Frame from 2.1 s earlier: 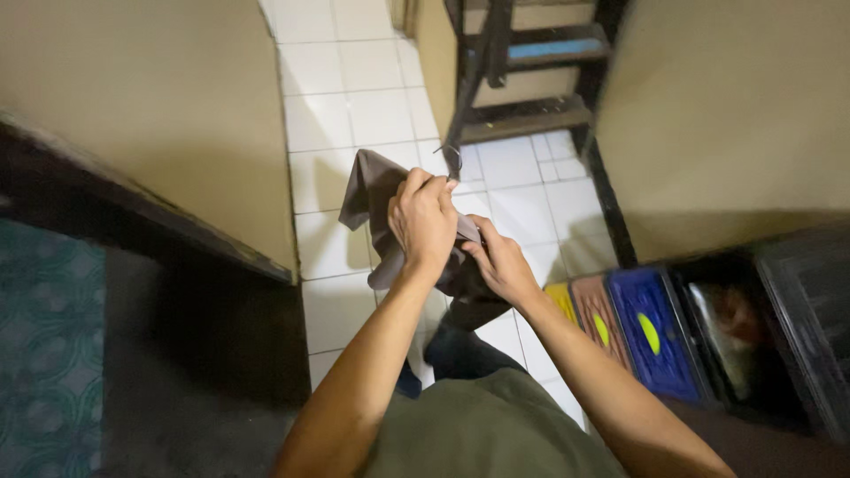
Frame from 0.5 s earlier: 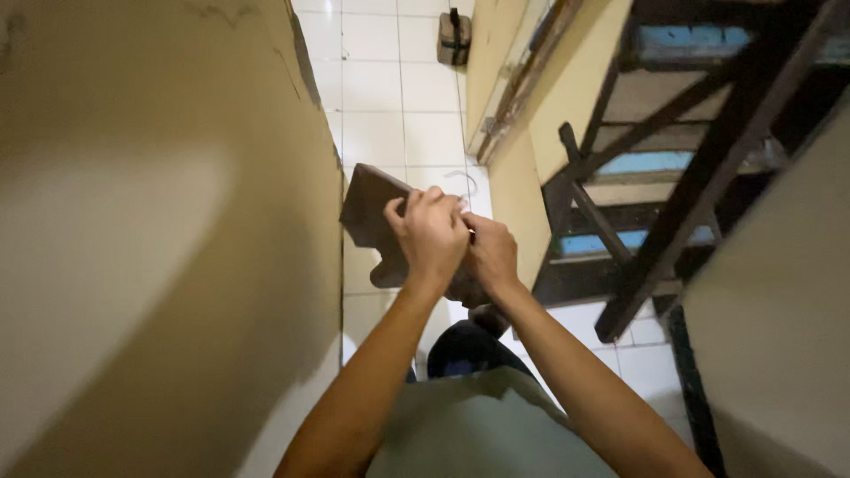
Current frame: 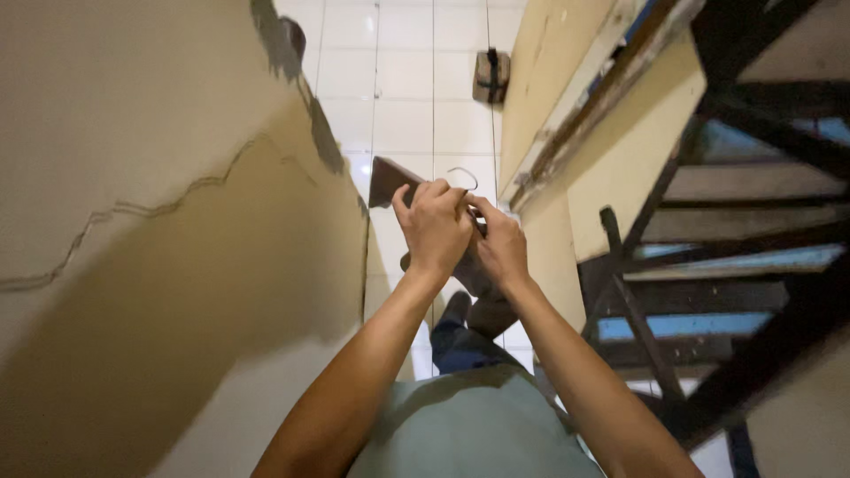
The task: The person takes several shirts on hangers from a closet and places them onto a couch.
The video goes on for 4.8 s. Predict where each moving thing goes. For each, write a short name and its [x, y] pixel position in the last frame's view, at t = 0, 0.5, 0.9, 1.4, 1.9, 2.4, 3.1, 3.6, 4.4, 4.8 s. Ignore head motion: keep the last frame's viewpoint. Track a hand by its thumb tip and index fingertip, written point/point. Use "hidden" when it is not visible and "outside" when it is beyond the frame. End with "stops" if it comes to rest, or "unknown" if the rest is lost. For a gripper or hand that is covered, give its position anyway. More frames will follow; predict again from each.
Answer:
taupe shirt on a wire hanger: [467, 259] [479, 123] [465, 78] outside outside outside outside outside outside outside
left hand: [460, 201]/[466, 199] [467, 68]/[473, 72] [459, 1]/[458, 6] outside outside outside outside outside outside outside
right hand: [463, 218]/[466, 197] [486, 118]/[481, 88] [479, 71]/[476, 39] outside outside outside outside outside outside outside

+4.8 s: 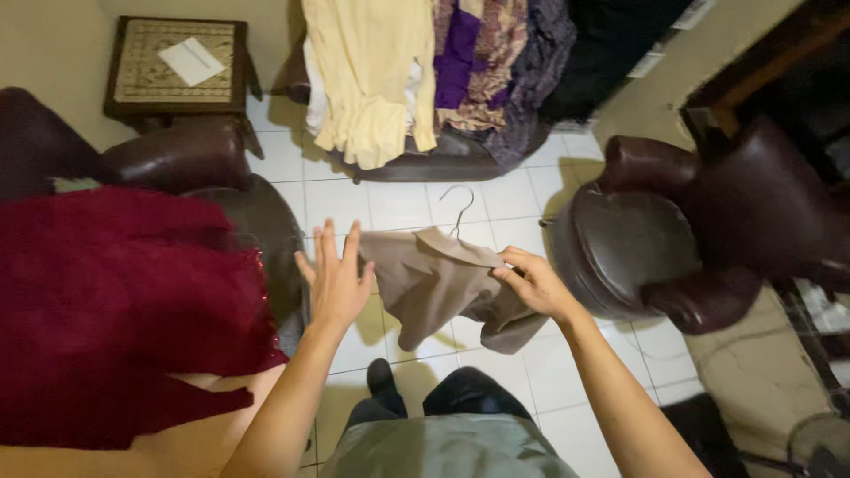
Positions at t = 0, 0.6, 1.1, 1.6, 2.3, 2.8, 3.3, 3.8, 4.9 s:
taupe shirt on a wire hanger: [442, 281] [386, 177] [404, 88] [386, 45] [267, 85] [171, 111] [122, 118] [134, 129] [136, 99]
left hand: [370, 266]/[354, 224] [331, 173]/[330, 173] [350, 89]/[354, 86] [381, 54]/[379, 49] [245, 118]/[209, 91] [131, 153]/[115, 141] [122, 144]/[86, 141] [148, 142]/[108, 147] [176, 238]/[115, 263]
right hand: [495, 272]/[491, 270] [432, 144]/[431, 139] [442, 68]/[442, 59] [377, 56]/[393, 60] [299, 77]/[293, 80] [184, 72]/[170, 74] [111, 73]/[94, 71] [113, 114]/[102, 115] [136, 181]/[86, 188]

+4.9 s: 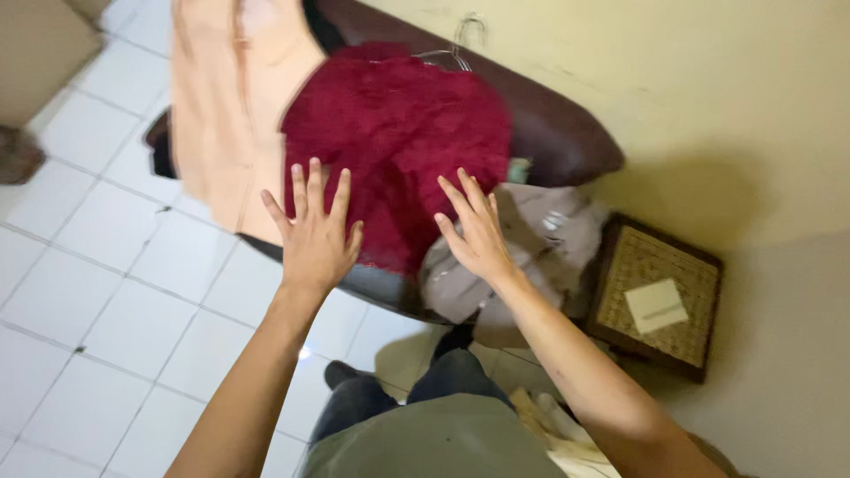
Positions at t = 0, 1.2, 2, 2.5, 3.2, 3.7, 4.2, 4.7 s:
left hand: [360, 226]/[345, 173] outside outside outside outside outside outside outside
right hand: [437, 218]/[442, 179] outside outside outside outside outside outside outside

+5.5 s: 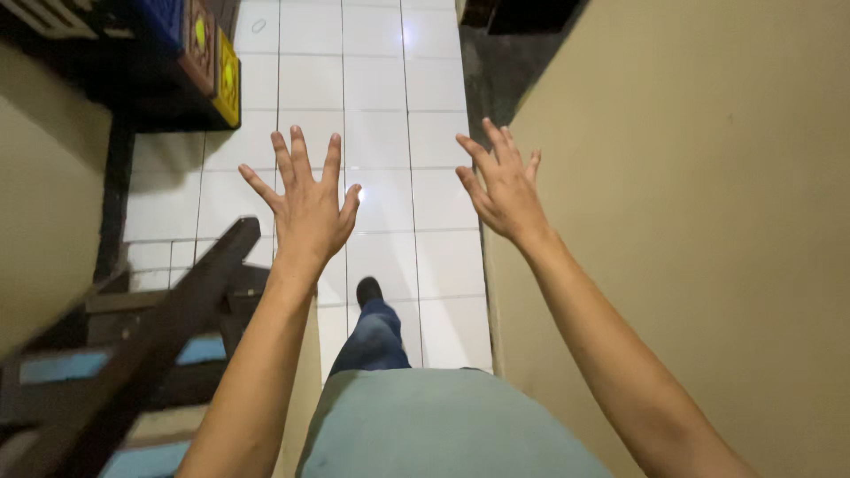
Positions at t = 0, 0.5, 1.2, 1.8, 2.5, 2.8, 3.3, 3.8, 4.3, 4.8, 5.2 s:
left hand: [359, 187]/[337, 134] [284, 28]/outside outside outside outside outside outside outside outside outside outside
right hand: [457, 172]/[458, 140] outside outside outside outside outside outside outside outside outside outside

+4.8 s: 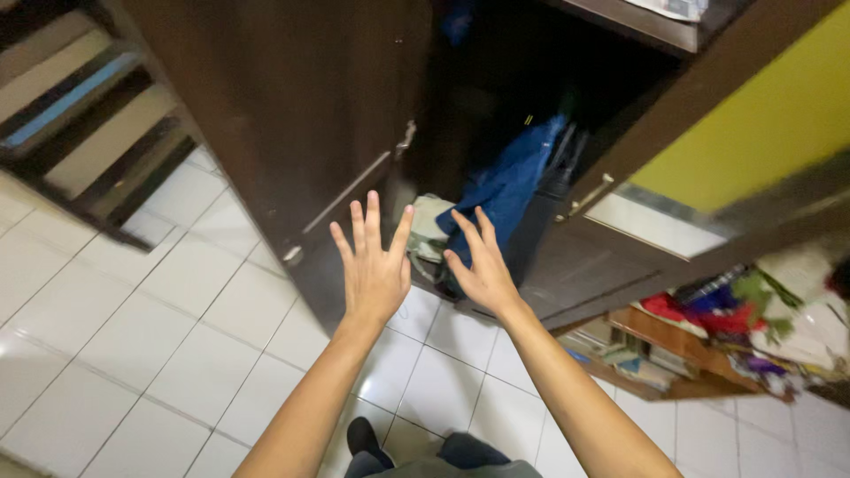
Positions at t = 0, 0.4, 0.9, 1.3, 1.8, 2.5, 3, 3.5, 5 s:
blue shirt on a wire hanger: [511, 186] [511, 186] [511, 186] [499, 186] [511, 160] [443, 254] [356, 325] [223, 444] outside
left hand: [397, 250]/[407, 207] [457, 210]/[463, 168] [499, 154]/[498, 115] [509, 134]/[511, 104] [506, 122]/[513, 96] [471, 235]/[448, 215] [383, 329]/[365, 320] [206, 458]/[198, 463] outside
right hand: [447, 254]/[456, 211] [509, 183]/[533, 144] [524, 138]/[559, 105] [536, 126]/[547, 129] [554, 116]/[563, 116] [477, 257]/[477, 242] [379, 386]/[381, 355] outside/[234, 476] outside

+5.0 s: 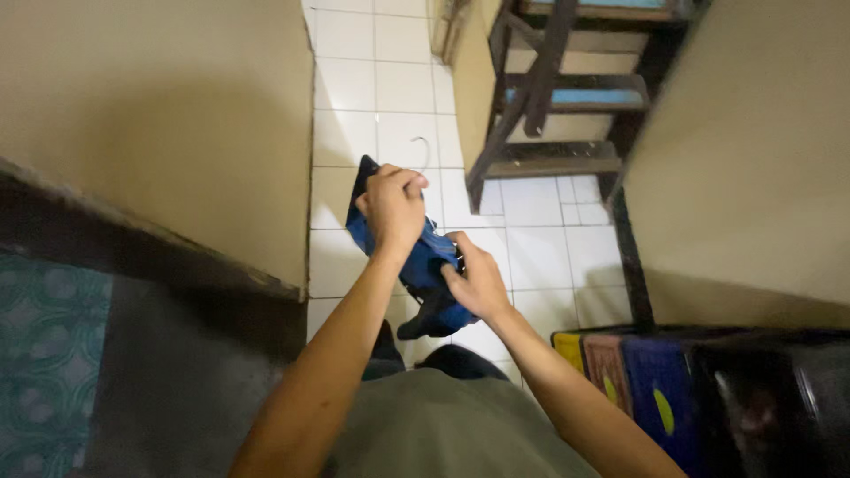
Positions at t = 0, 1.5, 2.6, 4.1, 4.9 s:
blue shirt on a wire hanger: [425, 259] outside outside outside outside
left hand: [417, 175]/[423, 178] outside outside outside outside
right hand: [446, 264]/[446, 235] outside outside outside outside

